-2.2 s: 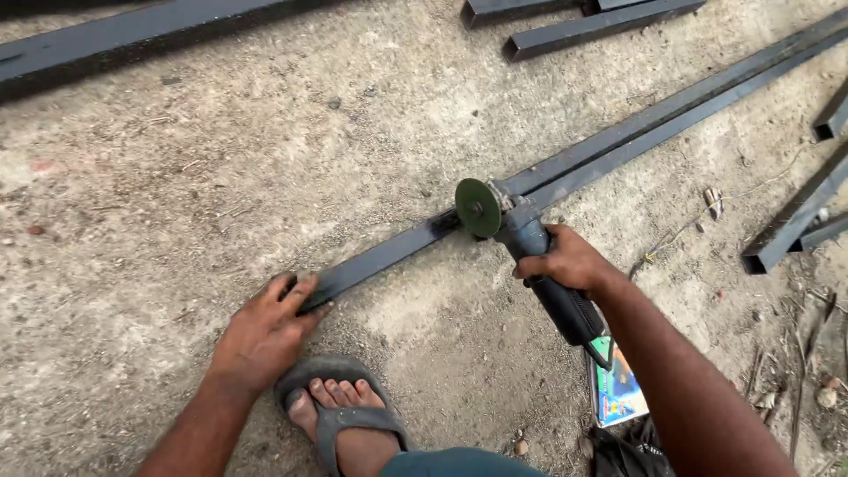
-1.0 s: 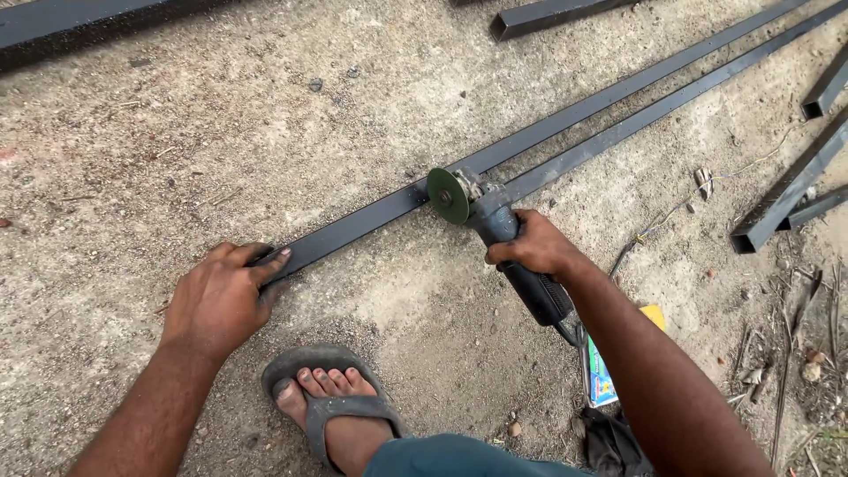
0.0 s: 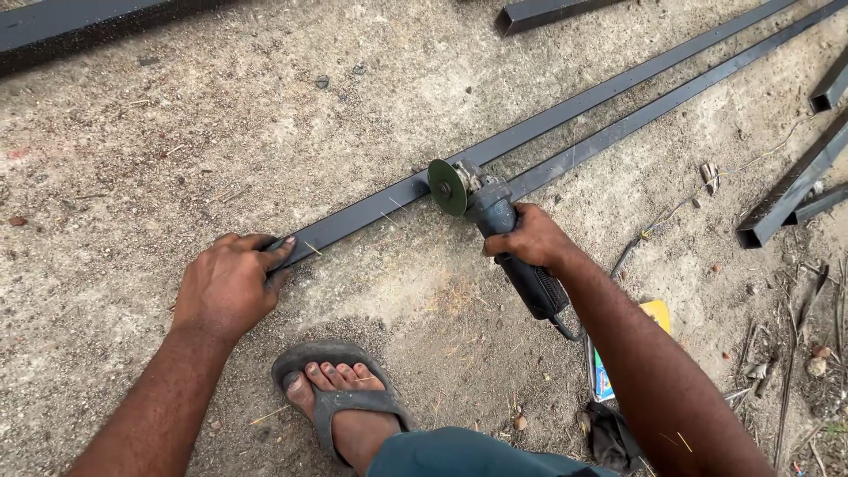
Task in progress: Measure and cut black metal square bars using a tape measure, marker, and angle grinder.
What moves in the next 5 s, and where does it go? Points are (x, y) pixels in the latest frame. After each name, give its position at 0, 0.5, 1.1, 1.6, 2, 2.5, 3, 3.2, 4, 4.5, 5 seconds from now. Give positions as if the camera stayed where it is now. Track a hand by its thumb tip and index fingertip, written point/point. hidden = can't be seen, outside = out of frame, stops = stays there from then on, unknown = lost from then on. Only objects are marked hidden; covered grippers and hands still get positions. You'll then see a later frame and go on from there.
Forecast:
angle grinder with green disc: (501, 228) (499, 224) (498, 221) (501, 218) (500, 218) (498, 216) (499, 215) (498, 217) (497, 212) (527, 213) (533, 213)
long black square metal bar: (543, 122) (544, 119) (539, 123) (543, 125) (541, 126) (540, 129) (542, 129) (542, 130) (546, 128) (562, 125) (529, 101)
left hand: (285, 280)/(283, 255) (288, 282)/(286, 257) (287, 283)/(287, 257) (288, 285)/(289, 258) (288, 284)/(289, 259) (291, 284)/(292, 260) (293, 287)/(292, 258) (294, 282)/(294, 257) (294, 281)/(295, 255) (275, 292)/(300, 254) (270, 247)/(271, 217)
right hand: (490, 252)/(503, 227) (490, 247)/(500, 224) (487, 247)/(499, 220) (490, 245)/(500, 221) (492, 244)/(504, 222) (493, 245)/(503, 220) (493, 243)/(501, 219) (494, 244)/(503, 221) (491, 240)/(501, 219) (519, 241)/(529, 214) (524, 241)/(541, 212)

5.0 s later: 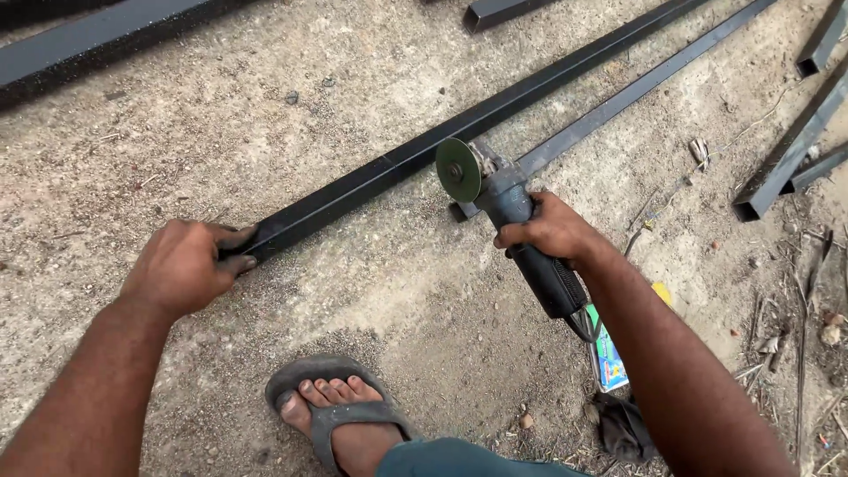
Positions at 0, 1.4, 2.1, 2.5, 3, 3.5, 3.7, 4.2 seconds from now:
angle grinder with green disc: (511, 216) (495, 235) (494, 237) (492, 237) (493, 234) (491, 232) (490, 230) (491, 220)
long black square metal bar: (497, 107) (516, 130) (519, 132) (518, 134) (519, 135) (521, 138) (528, 137) (529, 140)
left hand: (250, 269)/(250, 239) (263, 308)/(258, 267) (285, 298)/(258, 294) (273, 298)/(253, 297) (281, 301)/(259, 295) (283, 303)/(265, 296) (287, 303)/(268, 295) (292, 303)/(268, 299)
right hand: (504, 244)/(520, 214) (488, 262)/(495, 234) (485, 263)/(494, 234) (483, 263)/(493, 234) (486, 261)/(494, 235) (485, 259)/(493, 234) (484, 256)/(494, 230) (483, 250)/(493, 219)

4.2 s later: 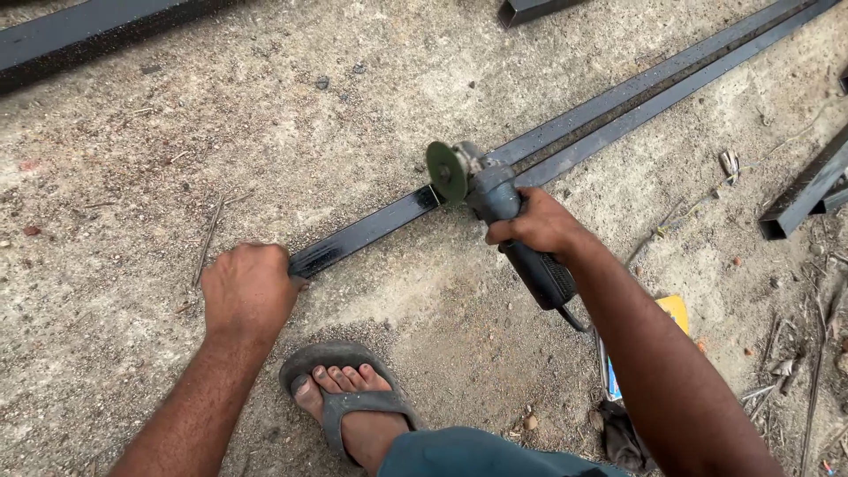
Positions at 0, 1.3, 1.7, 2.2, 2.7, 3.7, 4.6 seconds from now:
angle grinder with green disc: (502, 213) (526, 214) (516, 222) (505, 226) (505, 226) (501, 221) (502, 215)
long black square metal bar: (547, 133) (591, 101) (576, 99) (568, 104) (568, 105) (566, 114) (569, 116)
left hand: (298, 289)/(274, 285) (304, 294)/(283, 266) (284, 276)/(271, 266) (290, 278)/(274, 268) (292, 278)/(276, 269) (301, 287)/(280, 280) (302, 283)/(284, 273)
right hand: (493, 244)/(504, 213) (515, 243)/(535, 206) (506, 250)/(525, 209) (495, 252)/(509, 218) (495, 252)/(506, 224) (491, 247)/(505, 218) (491, 243)/(503, 214)

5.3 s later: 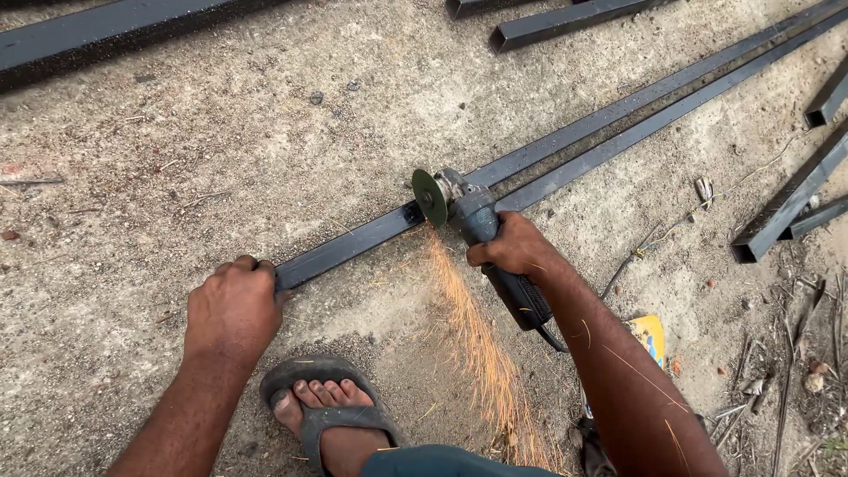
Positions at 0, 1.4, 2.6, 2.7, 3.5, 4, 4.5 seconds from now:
angle grinder with green disc: (484, 236) (524, 256) (498, 264) (499, 265) (493, 263) (491, 258) (489, 251)
long black square metal bar: (549, 144) (568, 142) (556, 153) (556, 152) (554, 151) (549, 150) (545, 149)
left hand: (279, 301)/(261, 293) (295, 310)/(281, 278) (282, 305)/(274, 273) (278, 303)/(272, 274) (278, 307)/(273, 277) (282, 307)/(273, 279) (285, 306)/(276, 281)
right hand: (473, 262)/(486, 238) (513, 286)/(528, 250) (486, 291)/(503, 258) (487, 291)/(502, 260) (485, 289)/(499, 262) (480, 284)/(497, 258) (480, 281)/(492, 256)

